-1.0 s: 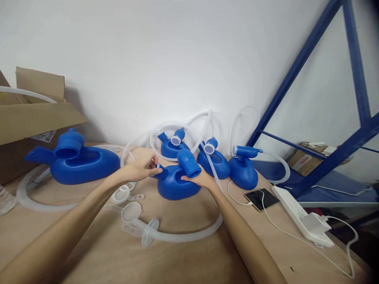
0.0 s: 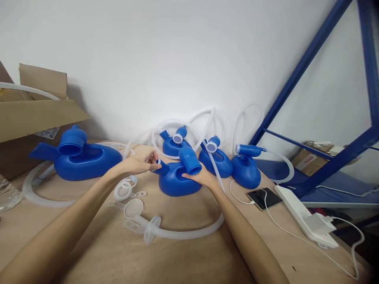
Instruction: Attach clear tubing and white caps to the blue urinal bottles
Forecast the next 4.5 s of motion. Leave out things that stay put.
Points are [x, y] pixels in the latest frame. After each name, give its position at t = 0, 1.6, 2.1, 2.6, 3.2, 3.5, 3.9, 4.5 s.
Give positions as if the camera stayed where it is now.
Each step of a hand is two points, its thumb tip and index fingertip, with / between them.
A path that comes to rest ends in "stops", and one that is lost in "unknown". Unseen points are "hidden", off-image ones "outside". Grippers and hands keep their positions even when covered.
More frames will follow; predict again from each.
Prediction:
blue urinal bottle: [180, 178] [182, 176] [183, 176] [182, 176] [183, 172] [181, 173] [166, 168] [147, 159]
white plastic ring: [159, 163] [141, 170] [143, 176] [145, 181] [132, 179] [126, 178] stops
translucent white cap with tab: [133, 208] [133, 208] [133, 208] [133, 209] [138, 204] stops
clear tube with flanged end: [221, 219] [222, 219] [226, 226] stops
left hand: [163, 168]/[156, 160] [152, 238]/[163, 226] unknown
right hand: [182, 175]/[184, 157] [185, 172]/[187, 159] [184, 172]/[187, 157] [185, 171]/[187, 160] [183, 166]/[189, 155] [180, 167]/[187, 157] [172, 161]/[178, 149] [187, 160]/[188, 160]

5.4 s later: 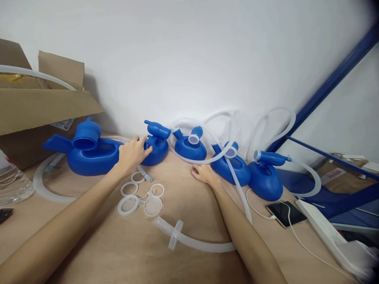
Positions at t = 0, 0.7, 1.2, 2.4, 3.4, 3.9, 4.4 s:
blue urinal bottle: [154, 150] [154, 150] [154, 149] [161, 148] stops
blue urinal bottle: [191, 148] [191, 150] [198, 159] [202, 172] [213, 180] [209, 185] [213, 184]
blue funnel attachment: [195, 135] [197, 136] [206, 143] [205, 152] [218, 159] [216, 162] [217, 162]
white plastic ring: [194, 140] [195, 140] [205, 148] [206, 159] [222, 167] [221, 171] [222, 171]
translucent white cap with tab: hidden [195, 141] [204, 148] [203, 159] [218, 166] [217, 170] [218, 170]
clear tube with blue connector: [188, 160] [189, 160] [194, 166] [204, 158] [209, 153] [207, 149] [207, 149]
left hand: [152, 145]/[145, 142] [150, 145]/[144, 142] [148, 145]/[141, 140] [185, 142]/[181, 143] [189, 149]/[182, 149] [188, 153]/[172, 158] [176, 171]/[170, 169]
right hand: [194, 170]/[191, 167] [191, 156]/[200, 139] [199, 166]/[204, 147] [200, 183]/[206, 152] [214, 190]/[211, 158] [216, 194]/[208, 160] [213, 182]/[211, 153]

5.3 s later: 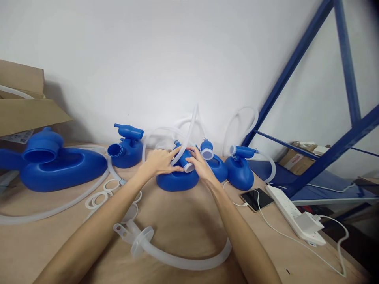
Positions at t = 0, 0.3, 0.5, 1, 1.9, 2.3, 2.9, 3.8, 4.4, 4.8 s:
white plastic ring: [189, 167] [190, 168] [189, 169] [190, 164] [186, 167] [186, 164] [173, 169] [134, 196] stops
translucent white cap with tab: [189, 168] [190, 169] [189, 170] [184, 184] [180, 190] [178, 189] [173, 185] stops
clear tube with blue connector: [183, 148] [182, 146] [182, 147] [176, 141] [169, 139] stops
left hand: [184, 168]/[183, 145] [184, 168]/[181, 145] [184, 167]/[179, 145] [181, 163]/[175, 139] [181, 160]/[182, 164] [179, 160]/[180, 164] [169, 163]/[168, 167] [176, 167]/[175, 170] [177, 168]/[176, 168] [176, 168]/[179, 170]
right hand: [187, 158]/[184, 150] [190, 163]/[185, 147] [191, 165]/[184, 147] [193, 157]/[185, 146] [192, 156]/[180, 149] [179, 150]/[177, 144] [182, 147]/[179, 143] [185, 146]/[182, 143] stops

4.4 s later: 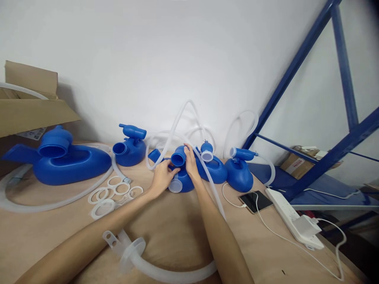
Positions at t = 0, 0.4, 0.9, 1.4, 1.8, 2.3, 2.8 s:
translucent white cap with tab: [175, 185] [174, 185] [174, 186] [157, 188] [120, 187] stops
left hand: [178, 168]/[176, 167] [176, 167]/[179, 169] [176, 167]/[176, 170] [167, 171]/[164, 173] [123, 171]/[131, 169] [113, 180]/[122, 171] [186, 166]/[181, 148]

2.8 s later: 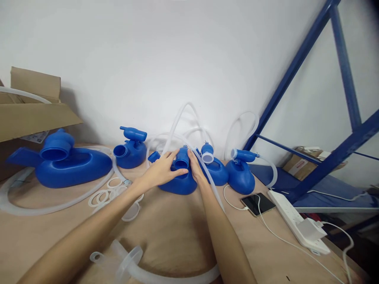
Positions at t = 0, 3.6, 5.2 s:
blue urinal bottle: [177, 181] [163, 166] [171, 168]
blue funnel attachment: [182, 159] [181, 153] [171, 212]
left hand: [186, 168]/[181, 150] [187, 164]/[183, 151] [164, 200]/[173, 179]

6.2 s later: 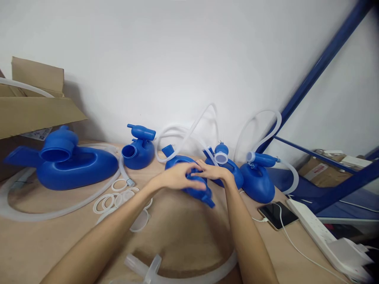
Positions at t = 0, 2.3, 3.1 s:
blue urinal bottle: [184, 170] [202, 182] [194, 188]
blue funnel attachment: [198, 189] [213, 159] [207, 158]
clear tube with blue connector: [186, 138] [187, 146] [188, 142]
left hand: [201, 189]/[200, 176] [167, 161]/[160, 160] [129, 157]/[125, 156]
right hand: [189, 176]/[188, 161] [207, 175]/[212, 173] [216, 173]/[213, 162]

